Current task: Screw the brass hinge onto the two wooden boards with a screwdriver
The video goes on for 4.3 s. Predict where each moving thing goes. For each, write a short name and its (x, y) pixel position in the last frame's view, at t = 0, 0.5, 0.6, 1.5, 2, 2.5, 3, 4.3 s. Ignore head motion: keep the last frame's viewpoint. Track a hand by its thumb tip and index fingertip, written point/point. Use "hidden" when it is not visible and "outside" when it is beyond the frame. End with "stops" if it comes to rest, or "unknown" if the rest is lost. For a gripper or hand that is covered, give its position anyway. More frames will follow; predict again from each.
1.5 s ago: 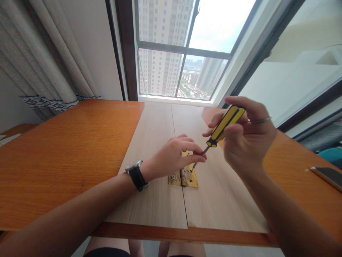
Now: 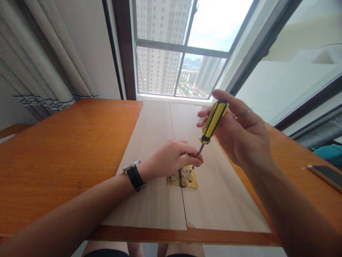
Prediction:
left hand: (203, 163)/(203, 168) (203, 164)/(203, 169) (202, 162)/(203, 169) (203, 163)/(202, 173) (202, 163)/(201, 175) (203, 165)/(201, 169) (202, 164)/(201, 172) (189, 194)/(201, 162)
right hand: (223, 117)/(217, 95) (219, 122)/(222, 98) (222, 118)/(218, 95) (229, 117)/(223, 103) (225, 114)/(215, 98) (221, 118)/(219, 102) (224, 120)/(216, 111) (212, 126)/(220, 104)

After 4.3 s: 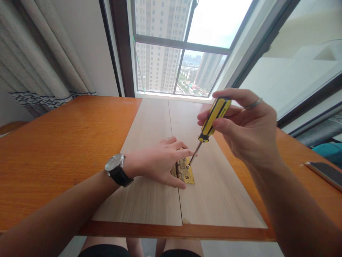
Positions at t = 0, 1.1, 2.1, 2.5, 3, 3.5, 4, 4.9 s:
yellow and black screwdriver: (207, 131) (208, 131) (209, 133) (211, 134) (206, 132) (207, 134) (207, 134) (216, 135)
right hand: (208, 121)/(215, 97) (218, 119)/(210, 99) (227, 110)/(216, 102) (220, 123)/(225, 103) (225, 106)/(215, 99) (216, 115)/(221, 101) (228, 113)/(212, 97) (234, 110)/(234, 106)

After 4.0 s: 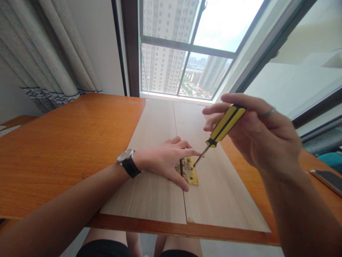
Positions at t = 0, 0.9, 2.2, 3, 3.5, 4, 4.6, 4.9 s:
yellow and black screwdriver: (217, 136) (226, 137) (221, 138) (216, 137) (219, 138) (220, 138) (218, 139) (220, 141)
left hand: (189, 193)/(204, 159) (189, 191)/(203, 158) (188, 191)/(203, 158) (189, 133)/(197, 138) (191, 138)/(197, 144) (185, 139)/(188, 139) (177, 139)/(178, 142) (175, 139)/(177, 142)
right hand: (240, 116)/(225, 100) (245, 114)/(246, 109) (255, 106)/(230, 95) (217, 119)/(228, 102) (239, 117)/(225, 101) (224, 121)/(228, 110) (228, 121)/(230, 97) (242, 126)/(230, 108)

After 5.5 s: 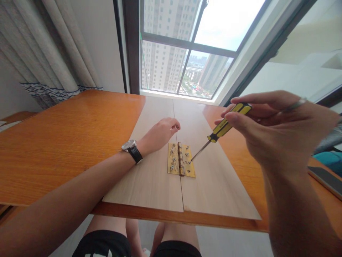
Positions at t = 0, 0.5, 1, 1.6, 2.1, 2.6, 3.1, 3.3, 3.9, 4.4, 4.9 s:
yellow and black screwdriver: (219, 131) (244, 118) (240, 119) (222, 130) (218, 132) (215, 132) (221, 136) (220, 135) (219, 135) (216, 135) (216, 134)
small silver screw: (178, 129) (192, 149) (192, 169) (192, 169) (191, 168) (192, 168) (192, 167) (193, 167) (189, 167) stops
left hand: (176, 129)/(179, 132) (191, 150)/(190, 151) (192, 170)/(190, 173) (192, 172)/(189, 173) (191, 171)/(187, 172) (191, 172)/(185, 171) (192, 173)/(192, 173) (200, 172)/(200, 173) (200, 170)/(199, 174) (201, 166)/(196, 174) (200, 165)/(197, 173)
right hand: (217, 117)/(234, 98) (274, 90)/(277, 83) (266, 87)/(258, 86) (243, 100)/(238, 94) (236, 106)/(230, 98) (230, 116)/(224, 96) (233, 130)/(229, 101) (233, 123)/(222, 98) (237, 126)/(231, 112) (249, 108)/(226, 101) (246, 110)/(211, 104)

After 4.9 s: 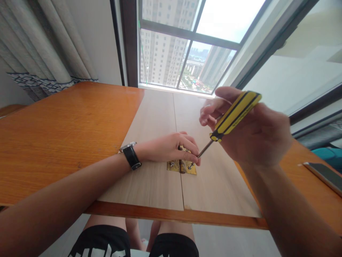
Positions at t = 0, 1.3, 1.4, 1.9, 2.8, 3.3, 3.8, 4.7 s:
left hand: (202, 162)/(200, 171) (200, 163)/(198, 175) (200, 164)/(198, 175) (200, 166)/(196, 178) (198, 168)/(196, 177) (199, 167)/(196, 177) stops
right hand: (265, 99)/(221, 93) (261, 101)/(223, 110) (258, 111)/(225, 113) (250, 108)/(211, 111) (257, 118)/(242, 81) (277, 117)/(218, 83) (218, 152)/(200, 124) (231, 143)/(213, 116)

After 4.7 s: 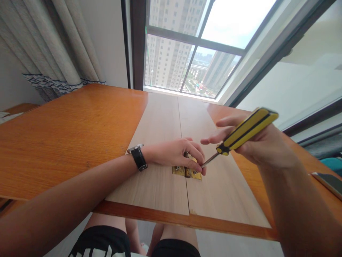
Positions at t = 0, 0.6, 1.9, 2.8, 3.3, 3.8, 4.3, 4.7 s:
yellow and black screwdriver: (232, 141) (220, 137) (229, 144) (231, 147) (228, 145) (232, 146) (240, 152) (254, 157)
small silver screw: (196, 171) (198, 172) (197, 172) (197, 172) (198, 172) (201, 171) (209, 173) (207, 172)
right hand: (239, 150)/(221, 123) (230, 144)/(208, 122) (252, 149)/(217, 125) (246, 152)/(235, 125) (265, 136)/(227, 118) (280, 147)/(226, 114) (272, 143)/(228, 113) (283, 152)/(250, 137)

